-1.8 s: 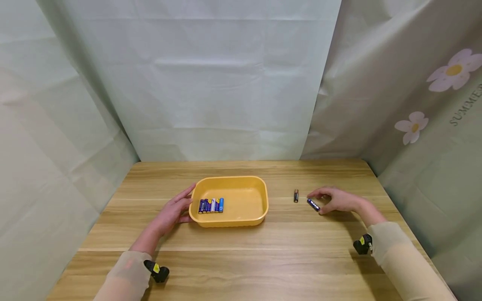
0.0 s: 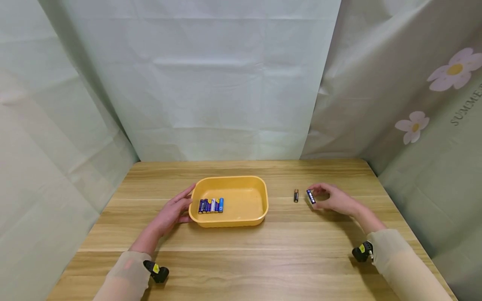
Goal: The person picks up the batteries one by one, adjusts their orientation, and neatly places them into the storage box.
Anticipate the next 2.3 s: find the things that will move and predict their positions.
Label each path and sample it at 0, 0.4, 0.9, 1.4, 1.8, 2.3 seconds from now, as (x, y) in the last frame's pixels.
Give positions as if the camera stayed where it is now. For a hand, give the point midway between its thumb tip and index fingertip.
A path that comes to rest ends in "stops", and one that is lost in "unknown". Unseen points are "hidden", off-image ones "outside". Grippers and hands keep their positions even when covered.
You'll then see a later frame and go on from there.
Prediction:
dark blue battery with white lettering: (311, 196) (308, 189) (304, 183) (292, 181) (283, 180) (270, 179)
right hand: (303, 198) (300, 191) (296, 184) (285, 182) (275, 181) (262, 180)

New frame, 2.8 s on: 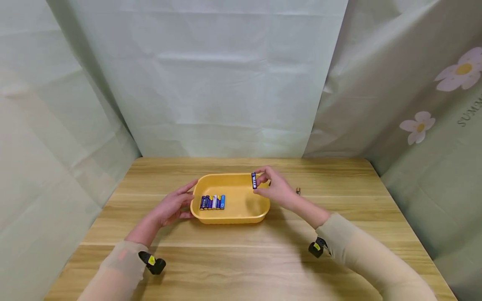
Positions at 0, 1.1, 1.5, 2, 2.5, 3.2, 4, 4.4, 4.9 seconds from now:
dark blue battery with white lettering: (255, 181) (230, 191) (229, 198) stops
right hand: (245, 182) (221, 193) (220, 202) (219, 203) (219, 202) (236, 179) (278, 169) (289, 174) (291, 186)

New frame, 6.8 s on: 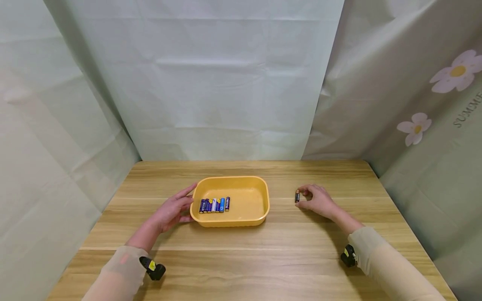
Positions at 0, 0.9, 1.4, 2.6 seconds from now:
black and copper battery: (297, 196) (302, 185) (299, 179) (266, 173)
right hand: (289, 198) (294, 187) (291, 181) (258, 174)

